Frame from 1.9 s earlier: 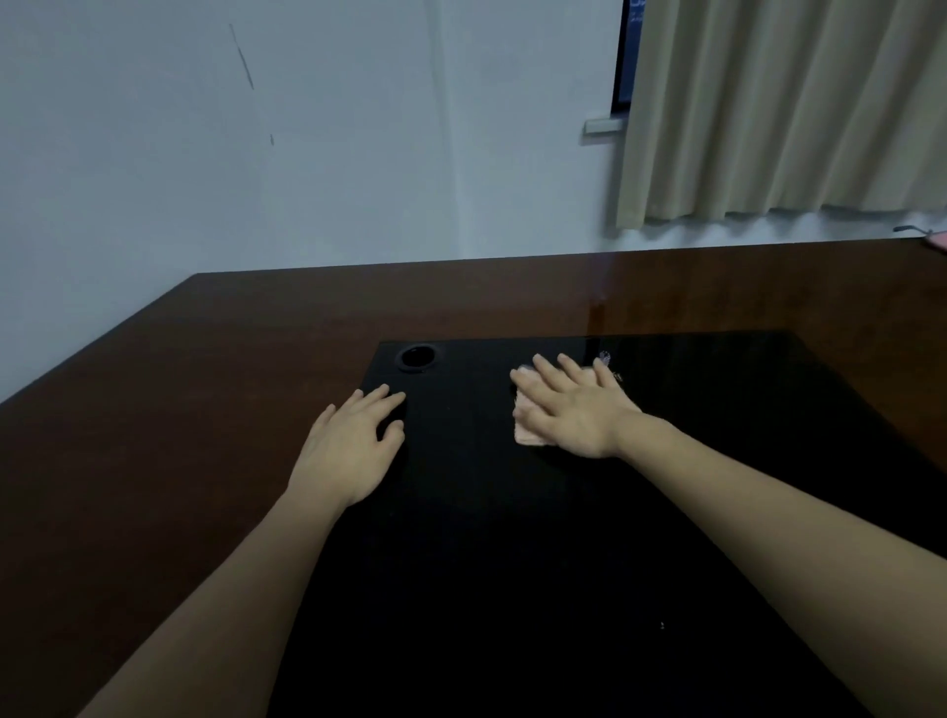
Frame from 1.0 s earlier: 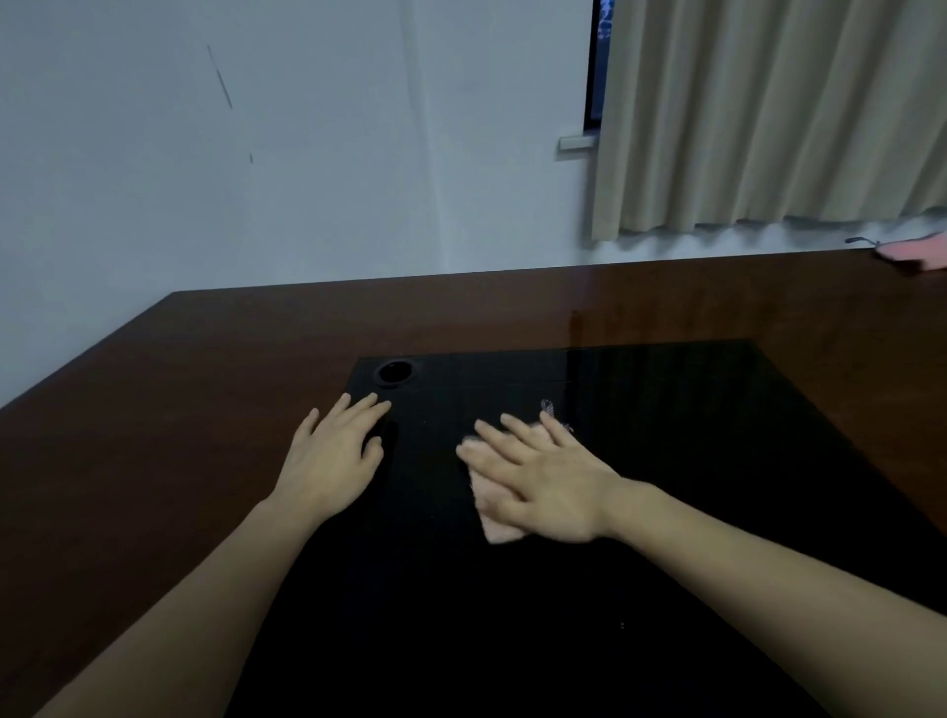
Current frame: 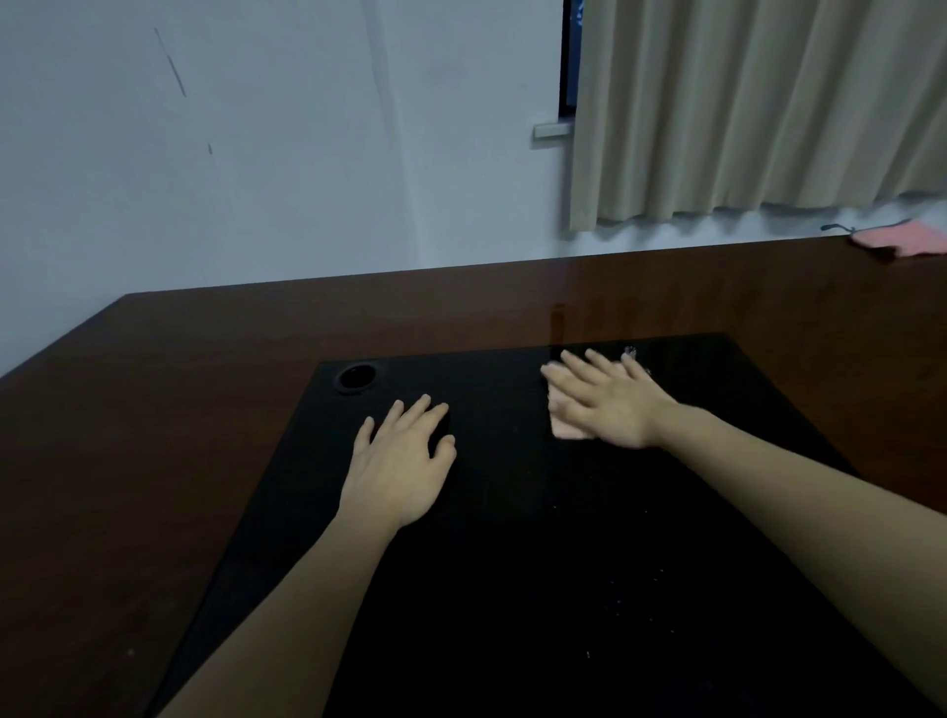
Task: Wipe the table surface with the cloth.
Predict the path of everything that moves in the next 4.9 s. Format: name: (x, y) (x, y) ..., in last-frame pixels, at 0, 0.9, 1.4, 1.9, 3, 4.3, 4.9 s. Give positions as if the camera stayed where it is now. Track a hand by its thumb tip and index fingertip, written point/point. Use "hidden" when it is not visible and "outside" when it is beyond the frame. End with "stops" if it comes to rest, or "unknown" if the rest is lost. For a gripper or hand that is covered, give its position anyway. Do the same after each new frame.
pale pink cloth with gray trim: (592, 401) (612, 396) (640, 426) (656, 502) (695, 381) (781, 473) (779, 477)
left hand: (448, 430)/(443, 395) (448, 430)/(443, 396) (446, 431)/(443, 395) (446, 430)/(442, 395) (581, 414)/(572, 383) stops
right hand: (552, 403)/(543, 364) (569, 401)/(565, 362) (605, 429)/(584, 385) (619, 516)/(582, 452) (655, 384)/(641, 346) (752, 481)/(698, 423) (742, 481)/(698, 423)

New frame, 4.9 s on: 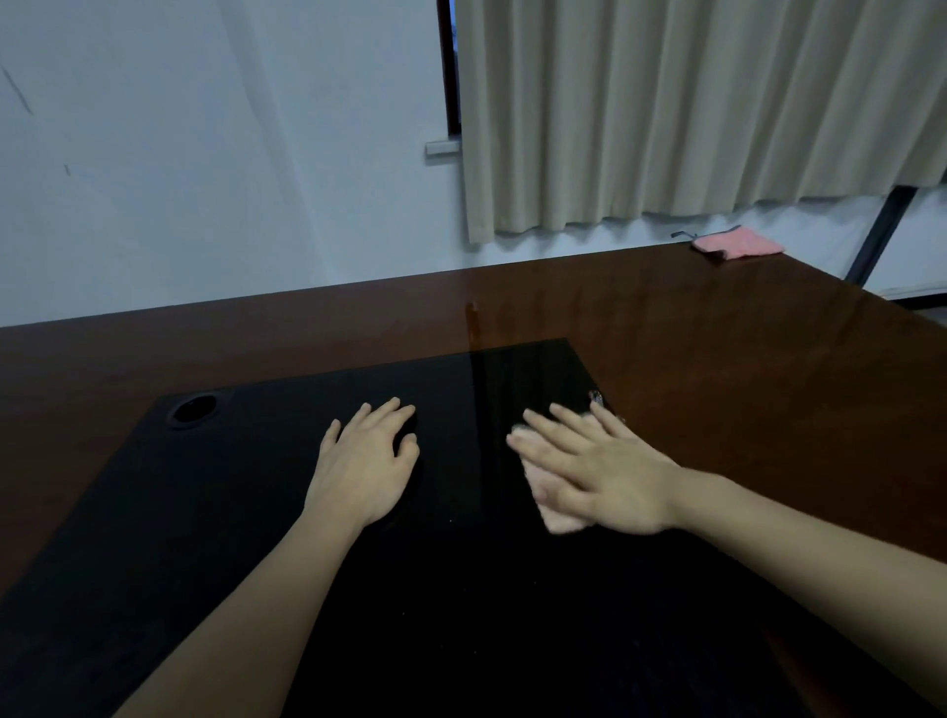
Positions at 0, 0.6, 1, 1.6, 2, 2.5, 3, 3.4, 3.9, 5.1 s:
pale pink cloth with gray trim: (571, 474) (597, 385) (623, 488) (613, 375) (647, 435) (645, 424) (671, 390) (689, 458) (732, 389) (790, 453)
left hand: (410, 429)/(410, 398) (414, 427)/(411, 397) (460, 404)/(451, 375) (538, 411)/(531, 378) (539, 410)/(529, 378) (538, 412)/(529, 378) (538, 412)/(530, 377) (545, 415)/(540, 375) (633, 398)/(619, 362) (662, 381)/(654, 353)
right hand: (537, 482)/(510, 429) (558, 387)/(550, 353) (593, 501)/(556, 444) (576, 376)/(566, 343) (625, 439)/(588, 396) (611, 427)/(588, 381) (636, 389)/(620, 352) (654, 462)/(621, 412) (691, 387)/(679, 352) (757, 460)/(725, 405)

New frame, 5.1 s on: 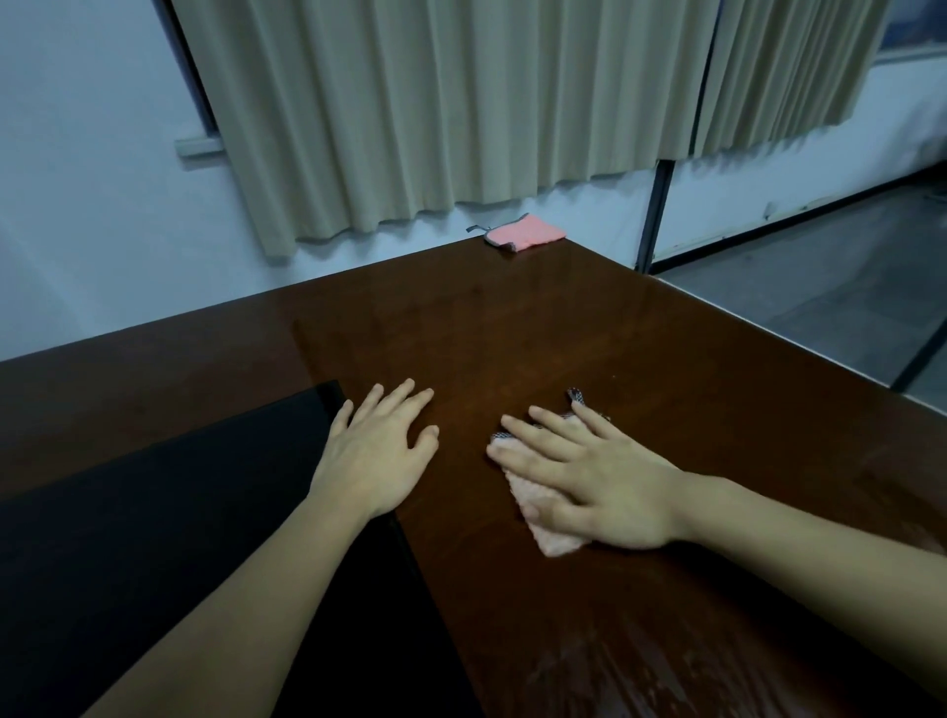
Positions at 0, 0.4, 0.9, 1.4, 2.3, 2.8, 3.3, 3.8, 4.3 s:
pale pink cloth with gray trim: (555, 486) (572, 368) (602, 458) (617, 350) (620, 357) (681, 345) (699, 405) (722, 347) (780, 469)
left hand: (434, 419)/(430, 381) (435, 417)/(431, 381) (460, 413)/(452, 377) (542, 400)/(531, 366) (540, 397)/(531, 364) (541, 398)/(532, 365) (543, 397)/(537, 369) (628, 419)/(616, 389) (656, 443)/(633, 401)
right hand: (524, 503)/(489, 441) (532, 368)/(527, 335) (568, 470)/(535, 415) (576, 348)/(572, 319) (583, 357)/(573, 326) (643, 342)/(635, 313) (659, 406)/(637, 361) (687, 343)/(679, 314) (735, 475)/(700, 413)

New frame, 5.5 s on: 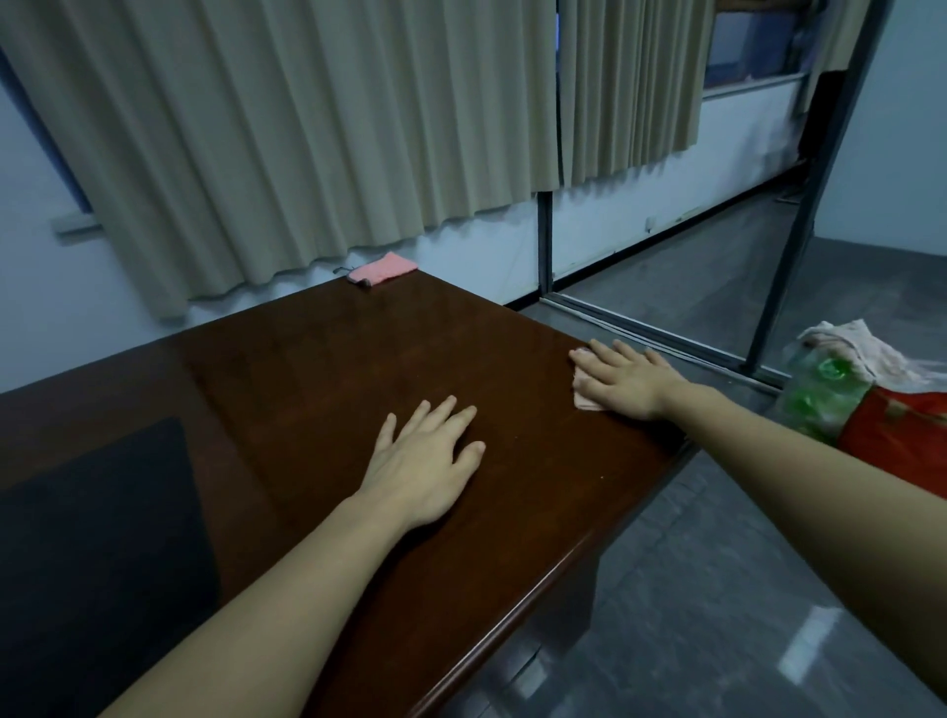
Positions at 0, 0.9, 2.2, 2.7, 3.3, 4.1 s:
pale pink cloth with gray trim: (611, 380) (580, 446) (433, 433) (501, 447) (523, 516) (432, 487)
left hand: (480, 436)/(473, 400) (431, 446)/(422, 412) (301, 477)/(300, 442) (295, 491)/(300, 450) (319, 518)/(320, 471) (225, 539)/(228, 495)
right hand: (575, 378)/(574, 350) (539, 453)/(523, 407) (388, 440)/(387, 402) (458, 456)/(449, 413) (477, 530)/(467, 459) (386, 499)/(378, 450)

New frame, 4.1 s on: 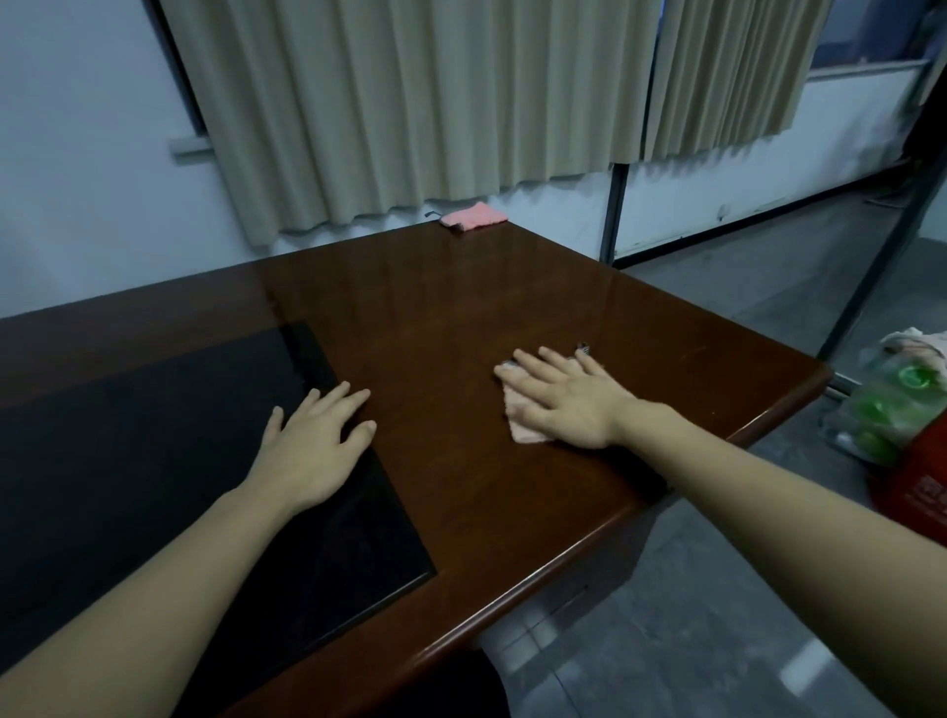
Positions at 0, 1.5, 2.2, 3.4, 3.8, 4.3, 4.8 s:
pale pink cloth with gray trim: (547, 401) (530, 437) (404, 400) (233, 587) (294, 463) (343, 566) (164, 618)
left hand: (372, 415)/(368, 384) (334, 432)/(333, 397) (232, 469)/(237, 430) (111, 514)/(114, 475) (107, 514)/(110, 474) (74, 521)/(81, 478) outside
right hand: (509, 404)/(497, 364) (489, 443)/(476, 392) (360, 408)/(358, 369) (169, 627)/(141, 552) (238, 487)/(234, 434) (299, 590)/(265, 524) (67, 674)/(67, 578)

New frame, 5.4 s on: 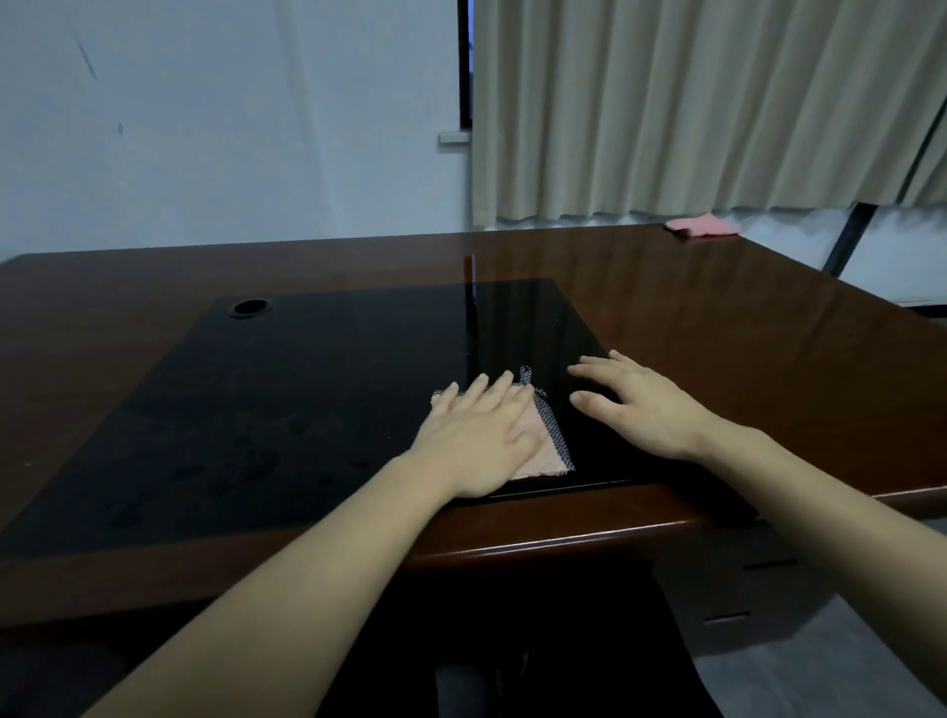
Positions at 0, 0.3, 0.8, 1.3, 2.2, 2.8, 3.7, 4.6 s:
pale pink cloth with gray trim: (507, 434) (359, 408) (395, 444) (485, 498) (336, 448) (468, 410) (302, 477) (226, 516)
left hand: (538, 425)/(530, 378) (387, 396)/(376, 360) (436, 435)/(423, 387) (523, 488)/(511, 421) (373, 439)/(366, 390) (494, 401)/(491, 359) (335, 459)/(330, 405) (262, 491)/(258, 426)
right hand: (573, 392)/(565, 365) (530, 409)/(518, 374) (549, 416)/(538, 383) (549, 416)/(536, 386) (491, 416)/(484, 382) (531, 395)/(524, 363) (371, 422)/(355, 385) (273, 396)/(269, 373)

